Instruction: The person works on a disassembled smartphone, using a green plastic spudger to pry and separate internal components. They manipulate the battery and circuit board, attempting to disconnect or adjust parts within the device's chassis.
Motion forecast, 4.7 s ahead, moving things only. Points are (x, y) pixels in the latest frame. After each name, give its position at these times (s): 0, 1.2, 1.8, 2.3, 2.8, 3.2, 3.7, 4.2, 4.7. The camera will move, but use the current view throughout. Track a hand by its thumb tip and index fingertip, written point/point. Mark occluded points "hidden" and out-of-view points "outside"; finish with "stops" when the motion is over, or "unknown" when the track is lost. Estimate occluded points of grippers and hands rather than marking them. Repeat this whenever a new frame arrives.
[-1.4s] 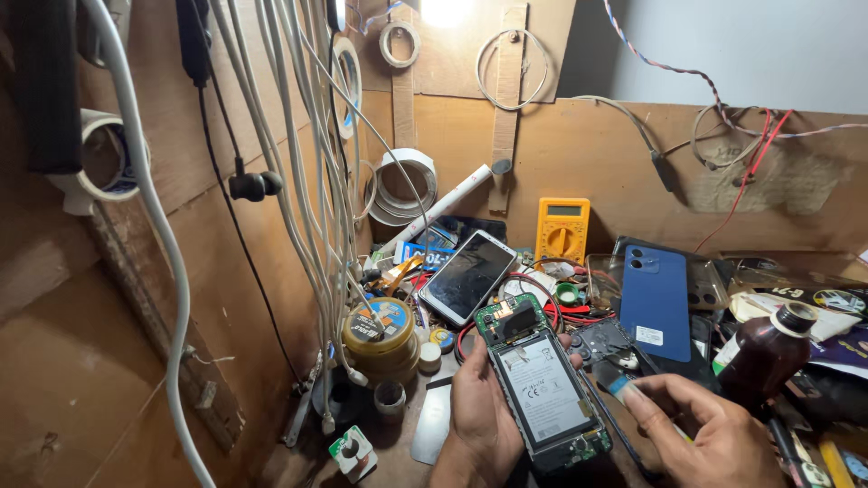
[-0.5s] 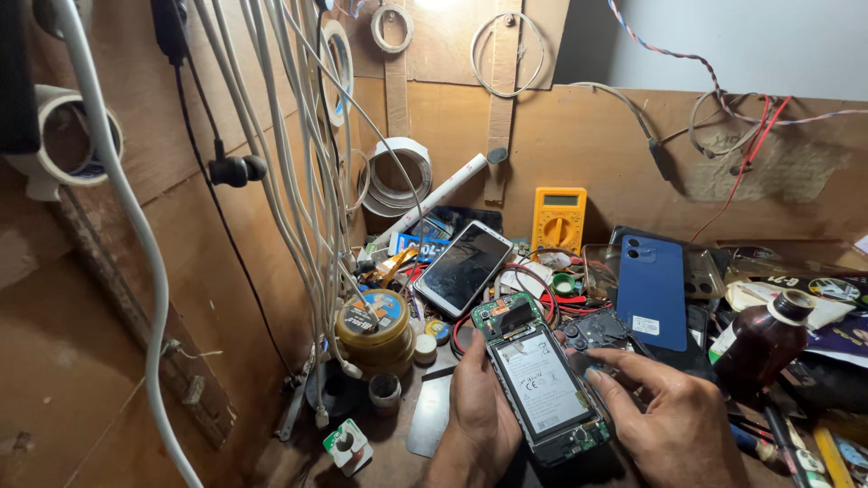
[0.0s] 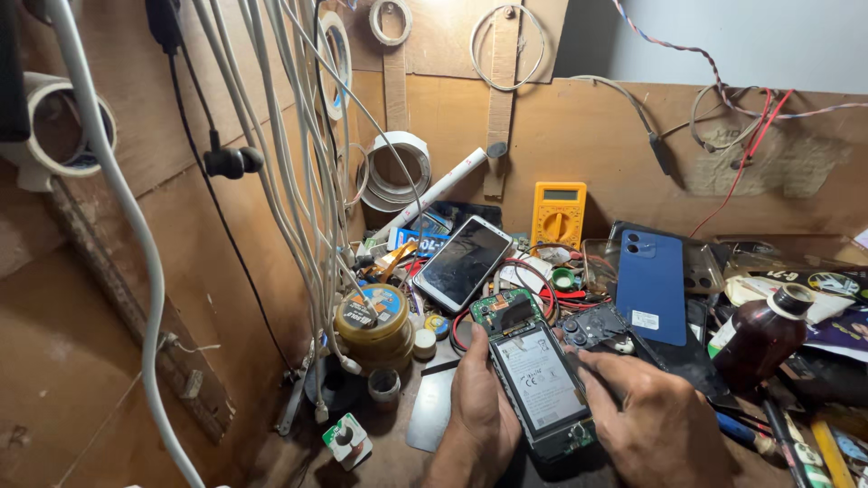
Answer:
metal-bladed pry tool with blue and yellow tape: hidden (584, 375) (596, 402) (626, 420) (618, 419) (603, 403) (630, 418) (604, 400) (591, 359)
right hand: (581, 379)/(586, 350) (590, 384)/(591, 361) (592, 396)/(593, 391) (609, 395)/(603, 398) (607, 399)/(603, 397) (610, 405)/(612, 384) (610, 395)/(603, 391) (607, 399)/(611, 377) (588, 354)/(596, 338)

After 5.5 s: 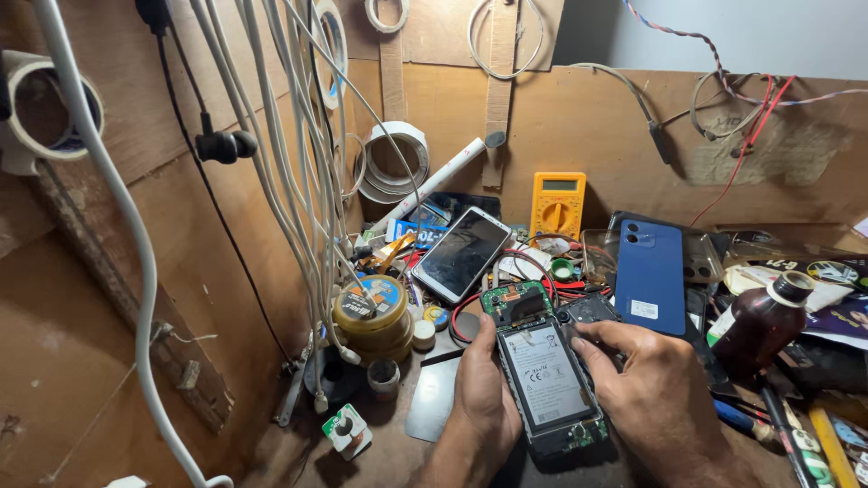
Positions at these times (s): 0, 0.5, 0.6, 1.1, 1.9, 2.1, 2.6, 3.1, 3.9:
metal-bladed pry tool with blue and yellow tape: (574, 336) (600, 366) (603, 369) (608, 372) (611, 389) (614, 391) (610, 385) (636, 405) (610, 429)
left hand: (484, 315)/(539, 313) (483, 319)/(540, 317) (482, 317)/(540, 318) (484, 318)/(542, 317) (480, 318)/(553, 321) (481, 317)/(557, 322) (477, 317)/(543, 315) (477, 313)/(549, 311) (474, 308)/(534, 304)
right hand: (574, 340)/(585, 329) (581, 342)/(578, 344) (587, 344)/(580, 350) (593, 346)/(585, 348) (589, 362)/(587, 365) (596, 364)/(590, 372) (604, 367)/(606, 365) (618, 387)/(617, 377) (596, 444)/(579, 419)

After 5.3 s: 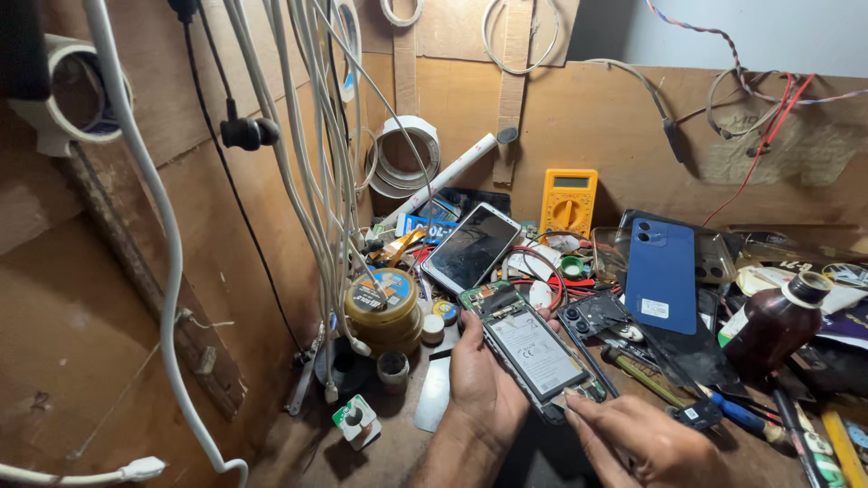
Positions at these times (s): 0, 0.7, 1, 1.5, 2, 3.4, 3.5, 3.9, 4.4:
disassembled smartphone with exposed battery: (534, 352) (531, 345) (532, 347) (538, 349) (536, 343) (559, 357) stops
metal-bladed pry tool with blue and yellow tape: (580, 416) (574, 407) (579, 406) (594, 427) (676, 416) (623, 262) (622, 303) (599, 317) (588, 311)
left hand: (463, 310)/(530, 300) (459, 316)/(518, 296) (459, 315)/(517, 295) (472, 308)/(529, 296) (451, 291)/(526, 277) (503, 302)/(551, 297) (496, 304)/(538, 297) (494, 305)/(525, 298) (499, 305)/(524, 296)
right hand: (576, 425)/(573, 391) (577, 414)/(576, 385) (581, 407)/(583, 386) (586, 430)/(586, 398) (628, 406)/(627, 408) (619, 254)/(614, 279) (625, 291)/(626, 307) (595, 316)/(597, 316) (587, 319)/(592, 297)

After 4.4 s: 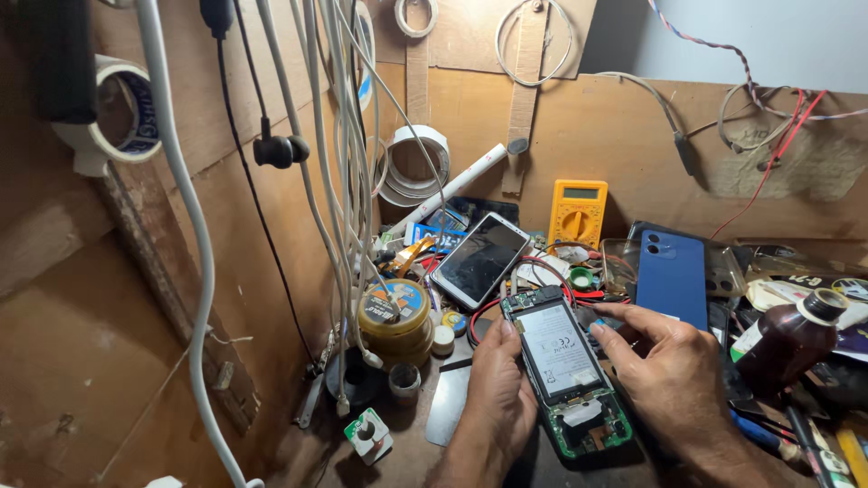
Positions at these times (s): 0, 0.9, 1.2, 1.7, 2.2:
metal-bladed pry tool with blue and yellow tape: (598, 324) (581, 325) (610, 358) (618, 358) (627, 371)
right hand: (597, 332)/(602, 310) (585, 337)/(589, 318) (594, 333)/(586, 332) (603, 334)/(592, 330) (608, 346)/(601, 349)

